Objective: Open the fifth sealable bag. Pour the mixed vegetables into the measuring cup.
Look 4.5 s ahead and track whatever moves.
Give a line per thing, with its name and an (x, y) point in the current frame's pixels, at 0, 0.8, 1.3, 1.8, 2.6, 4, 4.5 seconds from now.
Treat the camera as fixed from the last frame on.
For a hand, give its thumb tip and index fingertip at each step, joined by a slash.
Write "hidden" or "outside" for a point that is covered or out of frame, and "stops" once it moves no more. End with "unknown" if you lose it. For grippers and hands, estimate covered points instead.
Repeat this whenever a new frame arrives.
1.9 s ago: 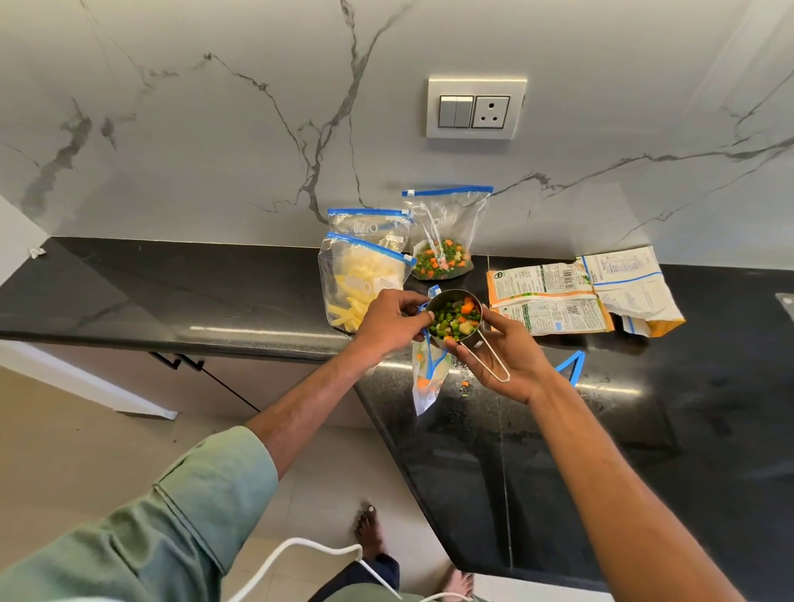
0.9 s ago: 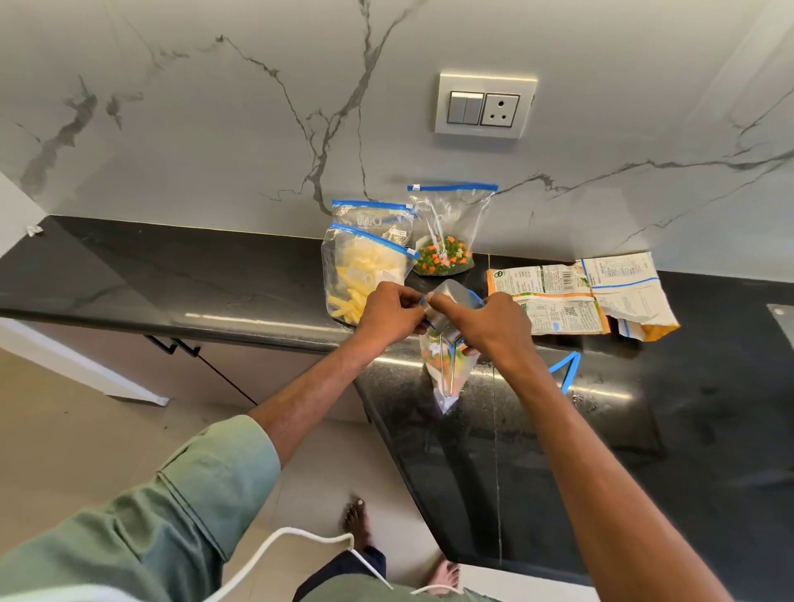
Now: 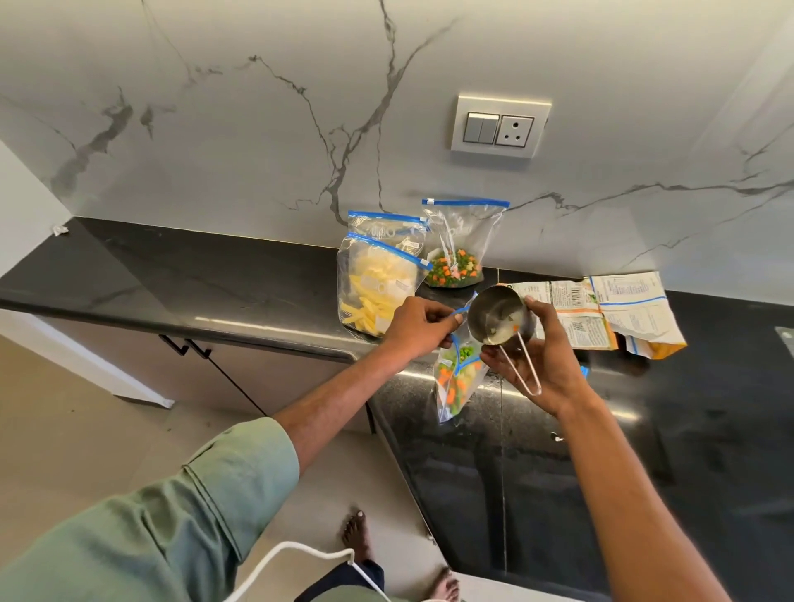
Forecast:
steel measuring cup: (499, 317) (515, 405) (512, 406) (517, 412) stops
zip bag of chunky mixed vegetables: (457, 372) (458, 371) (453, 358) (443, 357) (444, 364) (451, 349) (456, 348)
left hand: (460, 319)/(458, 317) (476, 355)/(435, 305) (438, 329)/(438, 322) (435, 315)/(442, 308) (493, 321)/(494, 307) (423, 309)/(420, 305) (442, 321)/(436, 299)
right hand: (522, 305)/(486, 333) (537, 393)/(518, 416) (534, 388)/(536, 440) (498, 311)/(495, 298) (498, 331)/(495, 323) (530, 328)/(530, 327) (568, 379)/(582, 389)

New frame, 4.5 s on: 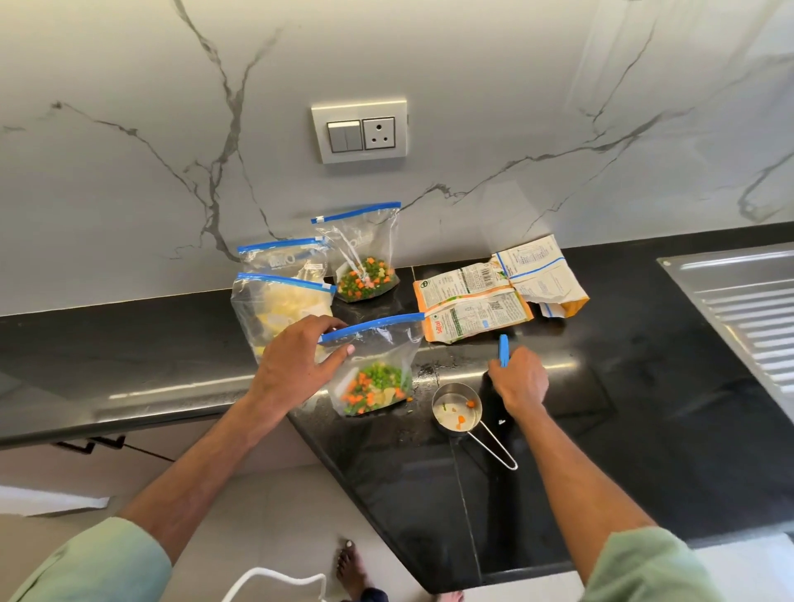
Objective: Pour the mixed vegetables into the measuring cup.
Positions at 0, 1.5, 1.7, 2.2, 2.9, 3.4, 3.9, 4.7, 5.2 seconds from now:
steel measuring cup: (457, 408) (457, 408) (457, 408) (457, 408) (457, 408) (457, 408) (440, 378) (426, 349) (426, 349)
zip bag of chunky mixed vegetables: (375, 369) (379, 360) (379, 360) (379, 360) (379, 360) (368, 339) (358, 333) (345, 332) (353, 310)
zip bag of french fries: (275, 310) (275, 310) (275, 310) (275, 310) (275, 310) (275, 310) (275, 310) (278, 334) (289, 322)
blue bag clip: (504, 351) (480, 326) (480, 326) (467, 323) (462, 276) (447, 276) stops
orange and white food packet: (471, 302) (538, 274) (547, 273) stops
left hand: (351, 347)/(341, 325) (378, 337)/(362, 294) (375, 332)/(361, 294) (367, 332)/(352, 295) (368, 368)/(368, 304) (351, 315)/(356, 321) (349, 305)/(345, 303) (281, 299)/(276, 283) (280, 278)/(285, 245)
right hand: (496, 361)/(511, 366) (570, 275)/(593, 286) (591, 269)/(621, 282) (474, 348)/(456, 329) (444, 294)/(449, 285) (432, 424)/(460, 370) (436, 401)/(453, 360) (329, 288)/(331, 280) (337, 264)/(342, 256)

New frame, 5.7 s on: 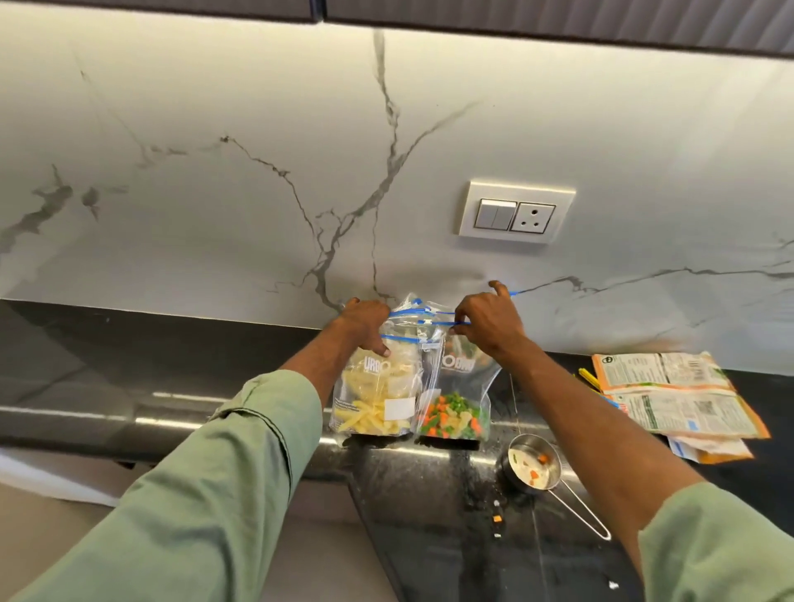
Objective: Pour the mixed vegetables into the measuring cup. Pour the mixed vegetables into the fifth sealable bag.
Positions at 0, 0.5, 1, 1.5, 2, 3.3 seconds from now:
zip bag of chunky mixed vegetables: (455, 391) (461, 387) (461, 387) (461, 386) (461, 386) (485, 369)
zip bag of peas and carrots: (469, 341) (464, 345) (467, 349) (473, 349) (472, 355) (495, 349)
zip bag of french fries: (377, 391) (377, 396) (377, 401) (377, 402) (377, 399) (392, 370)
zip bag of pale food pieces: (402, 325) (395, 337) (395, 340) (400, 336) (395, 348) (406, 331)
left hand: (391, 351)/(385, 314) (385, 349)/(383, 325) (380, 358)/(382, 330) (382, 362)/(389, 321) (388, 343)/(395, 319) (410, 296)/(397, 297)
right hand: (452, 327)/(461, 320) (461, 326)/(465, 318) (451, 328)/(450, 323) (457, 330)/(452, 325) (458, 321)/(457, 317) (489, 301)/(482, 296)

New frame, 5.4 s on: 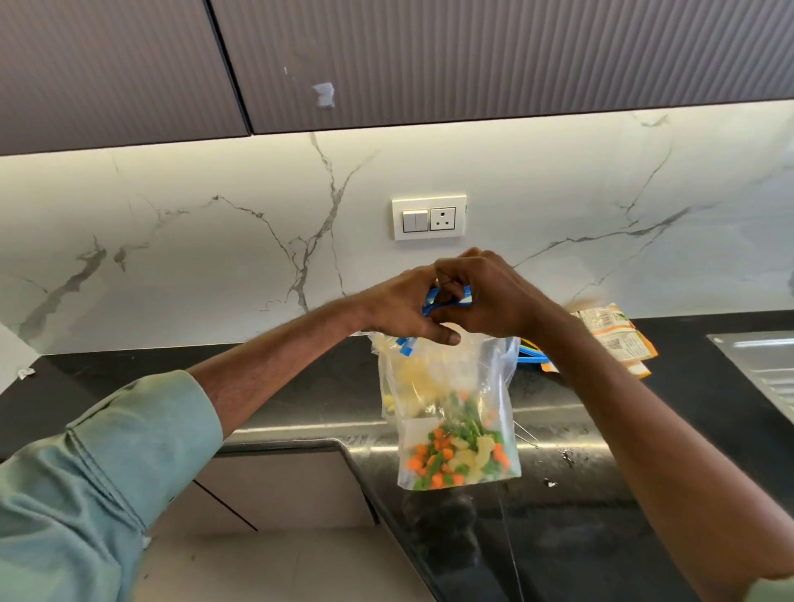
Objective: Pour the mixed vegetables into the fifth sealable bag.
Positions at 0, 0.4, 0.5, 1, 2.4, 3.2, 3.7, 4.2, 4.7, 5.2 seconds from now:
zip bag of chunky mixed vegetables: (457, 422) (457, 419) (467, 438) (577, 568) hidden hidden hidden hidden hidden hidden
zip bag of french fries: hidden (415, 369) (425, 382) (523, 480) hidden hidden hidden hidden hidden hidden
right hand: (431, 310)/(455, 296) (477, 316)/(506, 308) (495, 322)/(530, 334) (617, 390)/(623, 420) unknown

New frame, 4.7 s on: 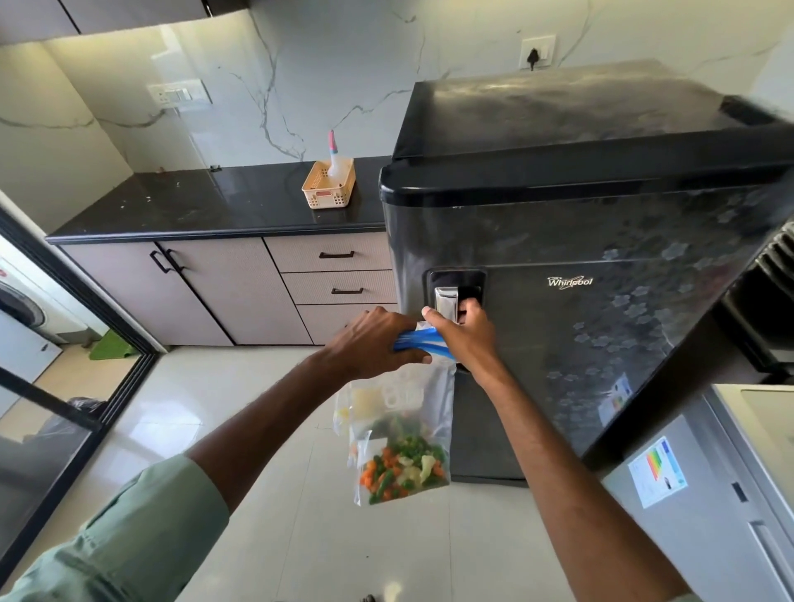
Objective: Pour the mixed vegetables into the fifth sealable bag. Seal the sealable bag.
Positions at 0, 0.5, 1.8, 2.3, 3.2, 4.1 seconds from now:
zip bag of chunky mixed vegetables: (402, 437) (362, 459) (345, 466) (353, 436) (403, 388) (392, 392)
zip bag of french fries: (360, 407) (317, 425) (326, 416) (327, 388) (369, 358) (354, 361)
dark floral refrigerator door: (577, 335) (581, 351) (768, 384) stops
left hand: (431, 357)/(408, 344) (394, 380)/(384, 332) (412, 396)/(432, 355) (399, 360)/(412, 312) (431, 317)/(432, 276) (416, 321)/(416, 280)
right hand: (426, 308)/(451, 319) (422, 347)/(471, 365) (420, 357)/(457, 334) (423, 308)/(448, 298) (494, 238)/(466, 244) (514, 249)/(470, 246)

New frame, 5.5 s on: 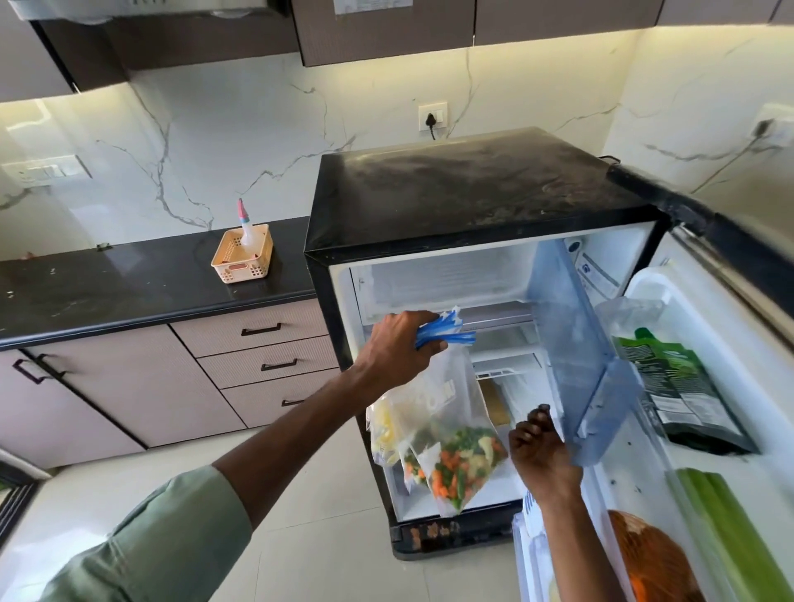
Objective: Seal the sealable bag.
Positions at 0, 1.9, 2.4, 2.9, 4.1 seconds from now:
zip bag of chunky mixed vegetables: (457, 441) (513, 299) (505, 274) (509, 269) hidden
zip bag of french fries: (388, 425) (428, 328) (424, 305) (416, 300) (444, 280)
left hand: (445, 333)/(437, 311) (445, 247)/(438, 255) (410, 254)/(409, 258) (418, 260)/(407, 262) (407, 266)/(396, 262)
right hand: (545, 414)/(522, 399) (511, 323)/(456, 320) (506, 280)/(459, 291) (490, 251)/(448, 260) (459, 264)/(499, 248)

